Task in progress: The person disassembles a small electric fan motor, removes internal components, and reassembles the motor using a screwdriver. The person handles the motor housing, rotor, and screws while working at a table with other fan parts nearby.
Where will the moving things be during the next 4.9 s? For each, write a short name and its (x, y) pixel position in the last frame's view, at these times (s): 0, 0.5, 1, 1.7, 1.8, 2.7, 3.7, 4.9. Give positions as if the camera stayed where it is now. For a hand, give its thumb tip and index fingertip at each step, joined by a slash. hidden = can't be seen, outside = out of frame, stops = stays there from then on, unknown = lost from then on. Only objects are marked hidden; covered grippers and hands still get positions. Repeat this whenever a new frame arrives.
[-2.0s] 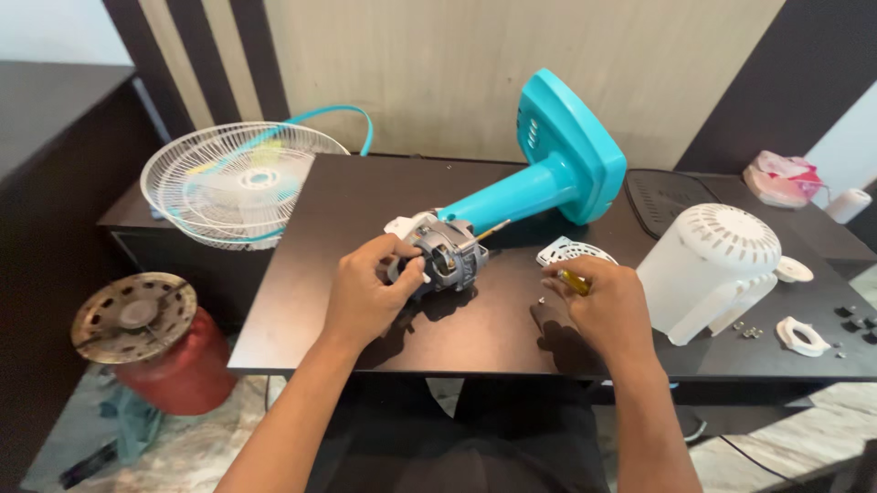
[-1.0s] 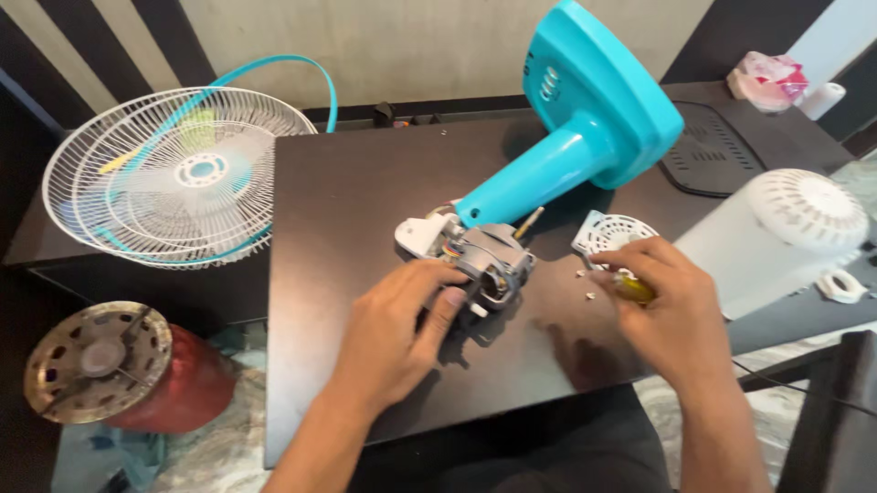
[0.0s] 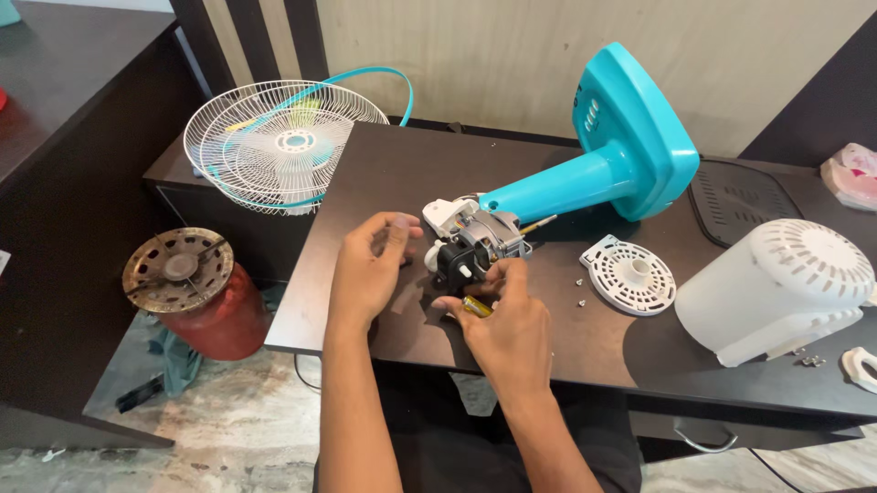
yellow screwdriver: (477, 307) (474, 300) (481, 306) (537, 321) (553, 312) (605, 283) (615, 303) (615, 303)
black plastic gearbox cover: (462, 267) (469, 270) (481, 272) (535, 284) (558, 286) stops
metal fan motor: (485, 240) (488, 242) (498, 241) stops
left hand: (406, 218)/(418, 224) (451, 244)/(450, 245) (458, 249)/(461, 243) (461, 253)/(460, 242) (464, 253)/(463, 242) (467, 253)/(465, 245) (446, 253)/(457, 243) (452, 241)/(456, 239)
right hand: (439, 303)/(491, 279) (447, 292)/(492, 264) (457, 303)/(492, 240) (507, 313)/(536, 262) (526, 305)/(561, 262) (600, 299)/(613, 273) (483, 281)/(491, 273) (481, 288)/(483, 272)

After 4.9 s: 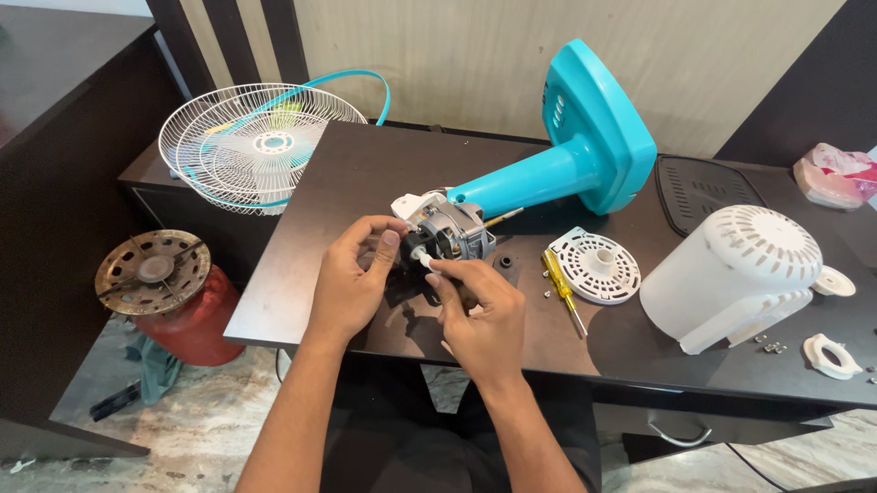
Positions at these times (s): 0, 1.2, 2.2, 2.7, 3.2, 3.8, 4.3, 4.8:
white plastic gear shaft: (422, 256) (434, 254) (418, 258) (423, 257) (424, 258) (433, 278) (429, 266) (430, 265)
left hand: (400, 230)/(406, 229) (416, 249)/(412, 242) (405, 253)/(394, 243) (413, 257)/(407, 247) (414, 253)/(408, 234) (423, 265)/(417, 251) (423, 267)/(417, 256) (419, 269)/(418, 261)
right hand: (430, 276)/(431, 261) (465, 266)/(463, 259) (432, 294)/(434, 278) (436, 286)/(432, 265) (430, 291)/(444, 248) (437, 290)/(435, 258) (444, 281)/(452, 261) (443, 281)/(449, 260)

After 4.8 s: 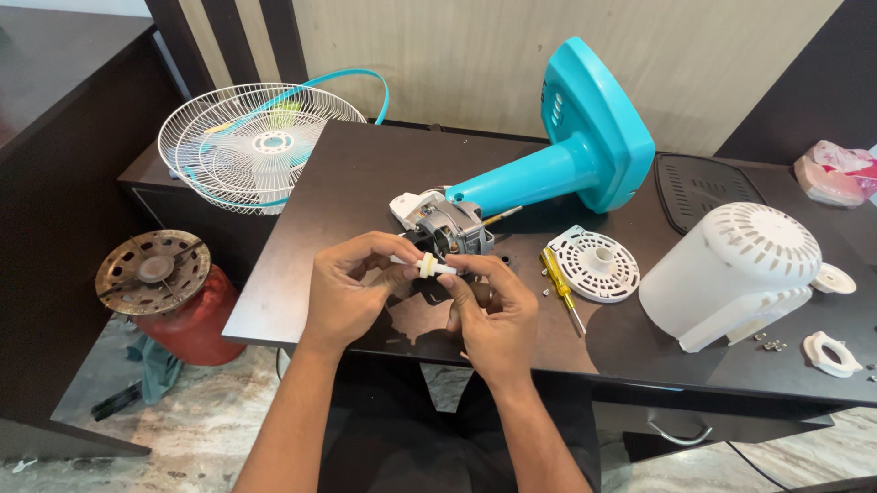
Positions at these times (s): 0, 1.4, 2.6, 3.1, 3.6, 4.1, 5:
white plastic gear shaft: (426, 266) (428, 273) (422, 266) (426, 272) (427, 272) (493, 244) (485, 246)
left hand: (416, 270)/(415, 262) (427, 285)/(421, 268) (417, 274)/(408, 260) (420, 277)/(410, 264) (419, 278)/(407, 265) (386, 225)/(386, 220) (387, 247)/(407, 230)
right hand: (440, 282)/(446, 261) (432, 283)/(436, 267) (423, 298)/(439, 260) (436, 285)/(440, 271) (438, 283)/(451, 275) (505, 259)/(511, 254) (502, 259)/(503, 259)

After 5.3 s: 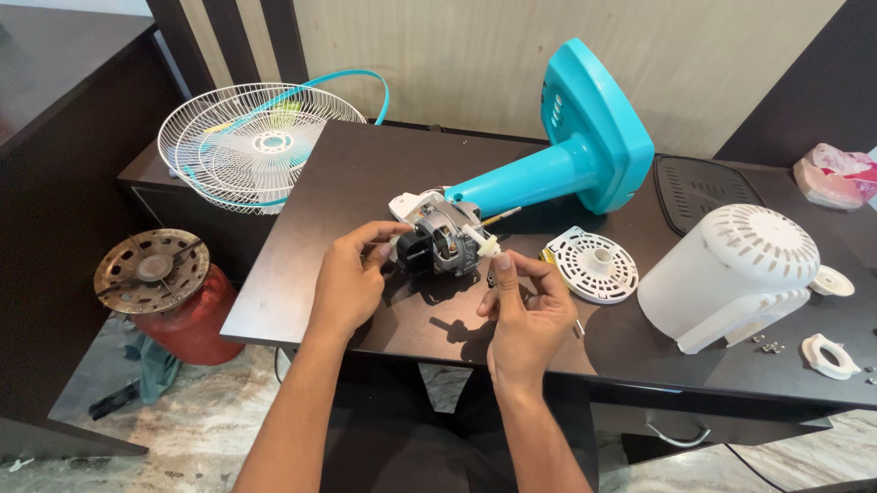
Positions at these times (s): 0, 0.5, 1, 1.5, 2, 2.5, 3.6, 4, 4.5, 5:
white plastic gear shaft: (488, 246) (471, 248) (412, 253) (406, 249) (402, 247) (398, 245) (420, 267) (443, 284) (424, 261) (423, 260)
left hand: (386, 248)/(408, 232) (405, 241)/(406, 224) (398, 238)/(402, 245) (393, 234)/(396, 239) (389, 232)/(392, 238) (383, 230)/(387, 235) (407, 247)/(411, 253) (378, 225)/(392, 218) (383, 226)/(405, 231) (389, 229)/(408, 234)
right hand: (502, 259)/(503, 259) (484, 260)/(488, 257) (499, 238)/(496, 231) (505, 227)/(498, 218) (508, 224)/(492, 215) (509, 231)/(504, 221) (438, 292)/(445, 267) (458, 301)/(463, 288) (433, 281)/(438, 269) (431, 278)/(436, 267)

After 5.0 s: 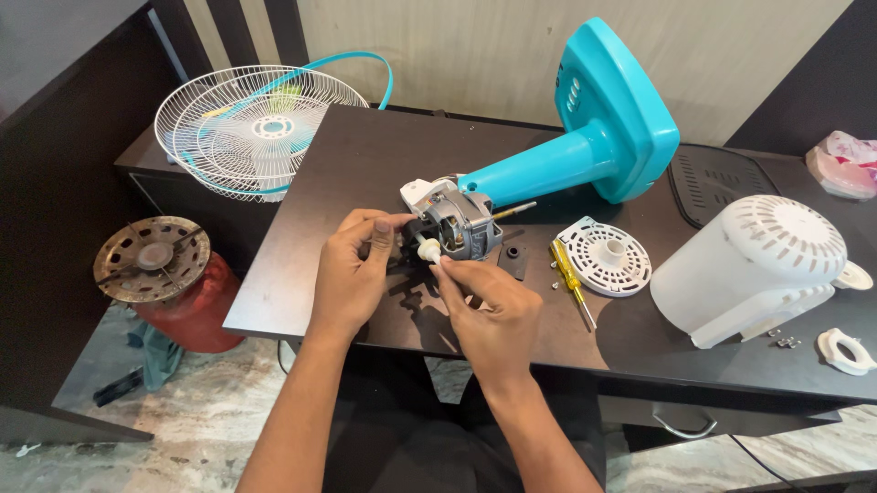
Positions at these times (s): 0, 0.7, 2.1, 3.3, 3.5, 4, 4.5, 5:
white plastic gear shaft: (429, 249) (427, 246) (409, 240) stops
left hand: (392, 217)/(411, 221) (414, 237)/(416, 227) (420, 253)/(417, 217) (422, 256)/(419, 218) (420, 258)/(417, 219) (402, 237)/(416, 217) stops
right hand: (437, 267)/(442, 256) (432, 264)/(437, 244) (530, 207)/(525, 193) (532, 204)/(531, 203) (530, 201)/(530, 205) (530, 191)/(531, 212) (530, 198)/(526, 204) (532, 190)/(531, 204)

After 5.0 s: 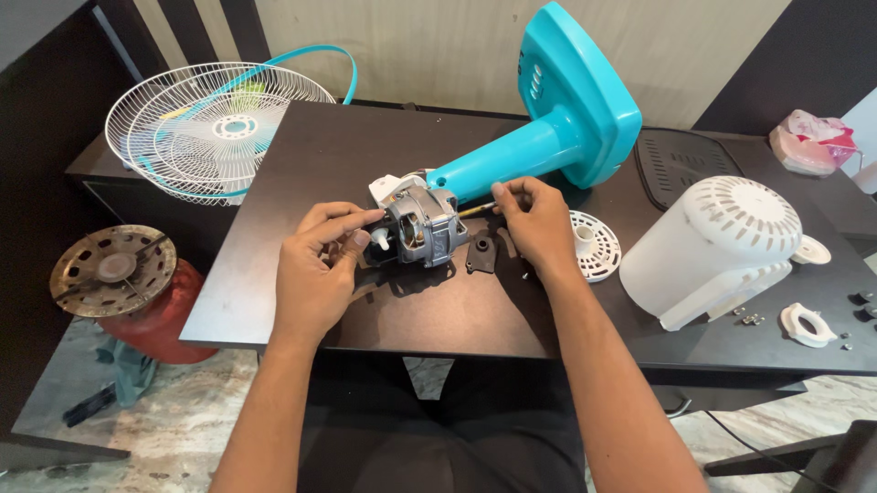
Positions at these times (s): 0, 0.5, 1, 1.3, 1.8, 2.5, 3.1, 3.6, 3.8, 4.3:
left hand: (369, 236)/(380, 214) (368, 238)/(379, 216) (351, 237)/(376, 219) (327, 226)/(351, 208) (338, 227)/(351, 221) (391, 251)/(373, 247) (384, 247)/(379, 240) (385, 252)/(380, 242) (384, 253)/(381, 243) (390, 250)/(374, 237)
right hand: (498, 184)/(498, 199) (498, 187)/(504, 218) (494, 194)/(496, 210) (509, 174)/(507, 200) (518, 169)/(514, 184) (548, 165)/(535, 179) (558, 164)/(543, 179) stops

